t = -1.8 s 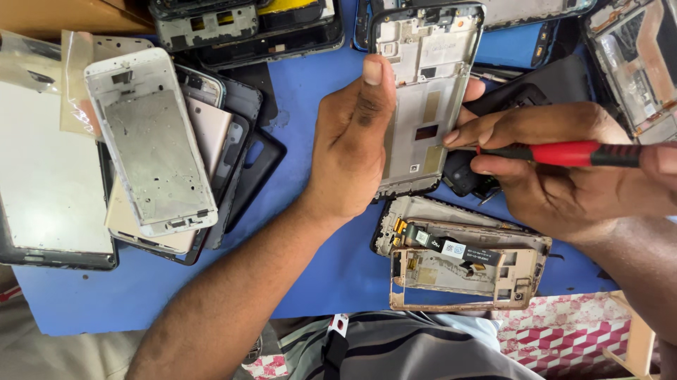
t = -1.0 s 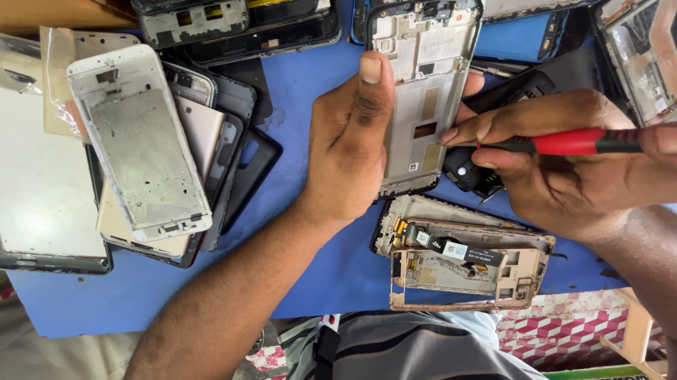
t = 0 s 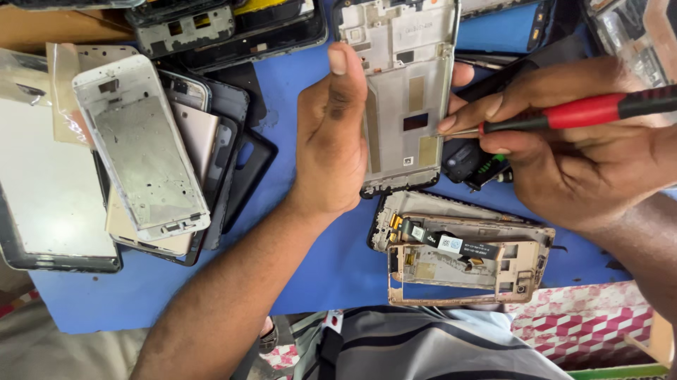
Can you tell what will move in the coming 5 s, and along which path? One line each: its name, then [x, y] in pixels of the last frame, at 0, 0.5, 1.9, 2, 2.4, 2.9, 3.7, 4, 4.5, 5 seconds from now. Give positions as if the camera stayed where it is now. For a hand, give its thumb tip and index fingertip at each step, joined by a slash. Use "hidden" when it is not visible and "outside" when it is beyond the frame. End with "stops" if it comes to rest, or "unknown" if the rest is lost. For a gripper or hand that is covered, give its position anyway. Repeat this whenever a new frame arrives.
red and black screwdriver: [571, 114] [555, 124] [559, 119] [567, 122] [566, 113] [551, 134] [551, 122] [563, 117] [557, 115] [554, 115]
left hand: [334, 59]/[419, 68] [335, 65]/[422, 75] [337, 62]/[429, 71] [336, 60]/[437, 76] [327, 62]/[440, 74] [327, 62]/[430, 75] [333, 65]/[424, 80] [330, 63]/[420, 71] stops
right hand: [498, 123]/[507, 125] [473, 124]/[477, 121] [490, 121]/[493, 118] [485, 137]/[489, 135] [488, 130]/[502, 115] [470, 148]/[501, 122] [476, 136]/[486, 122] [481, 136]/[487, 124] [481, 126]/[495, 105] [477, 127]/[493, 101]

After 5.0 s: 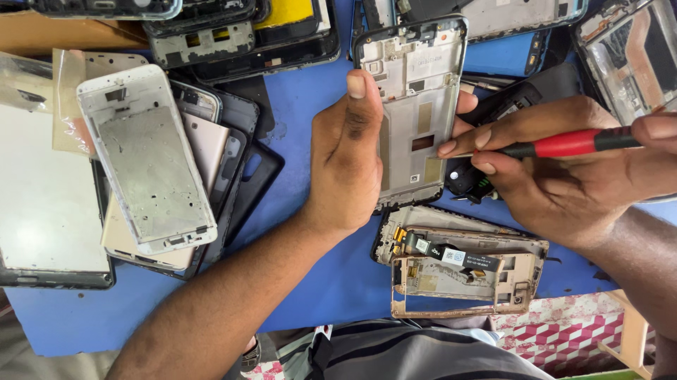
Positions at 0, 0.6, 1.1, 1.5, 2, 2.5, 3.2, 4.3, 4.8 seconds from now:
red and black screwdriver: [559, 146] [567, 142] [570, 142] [572, 140] [557, 133] [578, 138] [575, 154] [563, 152] [551, 155]
right hand: [483, 152]/[501, 129] [494, 147]/[506, 131] [501, 146]/[517, 133] [501, 148]/[512, 133] [480, 145]/[480, 140] [509, 146]/[520, 125] [501, 157]/[518, 129] [480, 155]/[472, 166] [480, 158]/[501, 138]

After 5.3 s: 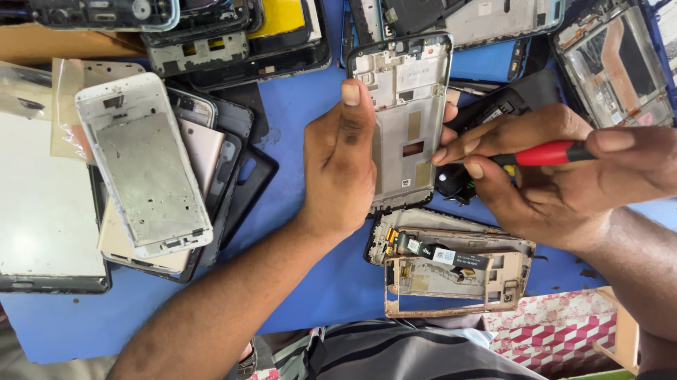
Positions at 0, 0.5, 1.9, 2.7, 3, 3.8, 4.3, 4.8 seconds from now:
red and black screwdriver: [537, 155] [559, 138] [555, 162] [543, 155] [542, 152] [552, 165] [539, 154] [535, 152]
left hand: [347, 91]/[416, 99] [357, 89]/[428, 104] [352, 91]/[427, 95] [353, 88]/[425, 97] [354, 92]/[427, 100] [355, 91]/[426, 99] [362, 90]/[423, 103] [366, 91]/[425, 102]
right hand: [471, 165]/[489, 151] [488, 149]/[494, 141] [486, 162]/[509, 137] [477, 158]/[499, 142] [478, 154]/[503, 138] [489, 163]/[505, 140] [480, 157]/[504, 142] [474, 157]/[497, 143]

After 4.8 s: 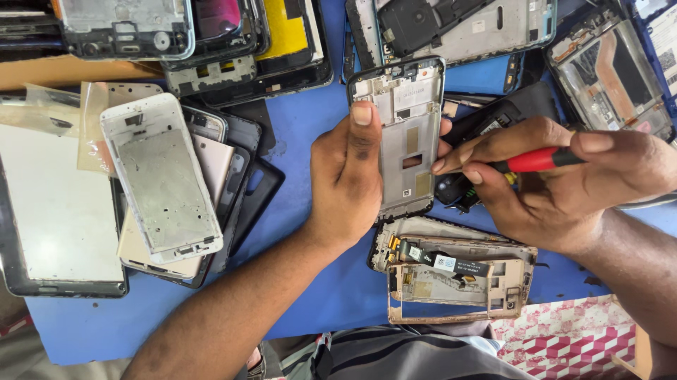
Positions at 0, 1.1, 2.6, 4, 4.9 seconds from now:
silver phone midframe with black rim: [401, 137] [408, 140] [428, 152] [424, 169] [422, 174]
red and black screwdriver: [526, 161] [540, 157] [485, 155] [536, 233] [536, 229]
left hand: [361, 111]/[420, 117] [370, 119]/[399, 126] [517, 121]/[495, 156] [410, 193]/[418, 164] [406, 205]/[415, 167]
right hand: [469, 167]/[489, 154] [480, 157]/[490, 150] [462, 179]/[481, 122] [461, 211]/[465, 207] [465, 203]/[470, 201]

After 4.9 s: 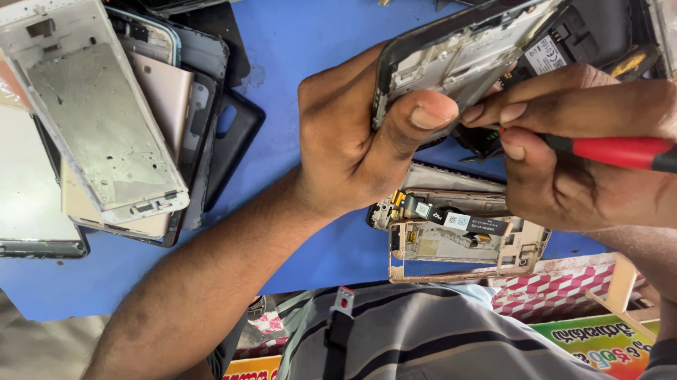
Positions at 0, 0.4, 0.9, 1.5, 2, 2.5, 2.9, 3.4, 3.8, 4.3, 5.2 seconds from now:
silver phone midframe with black rim: [463, 65] [461, 64] [453, 59] [451, 47] [445, 53] [445, 51] [431, 33] [411, 6] [489, 59] outside outside
red and black screwdriver: [603, 149] [605, 144] [602, 125] [625, 90] [618, 94] [608, 97] outside outside [634, 132] [667, 92] [654, 107]
left hand: [439, 110]/[447, 60] [437, 106]/[445, 56] [437, 68]/[458, 50] [430, 38]/[461, 42] [428, 41]/[458, 44] [425, 35]/[447, 52] [379, 9]/[445, 15] outside [398, 107]/[475, 39] [525, 102]/[549, 68] [501, 105]/[513, 84]
right hand: [506, 117]/[509, 116] [503, 118]/[513, 107] [512, 109]/[513, 108] [542, 85]/[549, 74] [530, 103]/[535, 86] [517, 86]/[532, 80] outside/[621, 56] outside [527, 92]/[533, 50] [596, 3]/[590, 4] [574, 27]/[567, 17]

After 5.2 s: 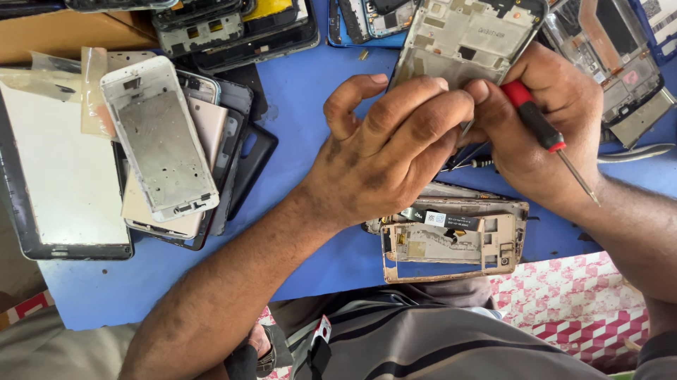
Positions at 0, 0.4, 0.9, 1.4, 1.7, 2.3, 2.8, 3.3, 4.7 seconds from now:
silver phone midframe with black rim: [457, 69] [461, 71] [478, 57] [470, 64] [475, 58] [476, 61] [494, 53] [463, 131] [474, 119]
red and black screwdriver: [543, 129] [541, 135] [556, 130] [545, 138] [550, 130] [545, 140] [566, 138] [552, 198] [522, 194]
left hand: [446, 137]/[451, 122] [451, 135]/[454, 120] [459, 135]/[447, 126] [449, 135]/[447, 132] [452, 145]/[448, 140] [443, 137]/[447, 132] [449, 141]/[439, 127] [430, 128]/[418, 129] [436, 127]/[433, 126]
right hand: [477, 85]/[476, 79] [482, 85]/[491, 92] [495, 73]/[498, 73] [484, 82]/[486, 71] [489, 72]/[495, 64] [490, 82]/[491, 69] [507, 74]/[508, 49] [493, 148]/[522, 113] [451, 150]/[456, 119]

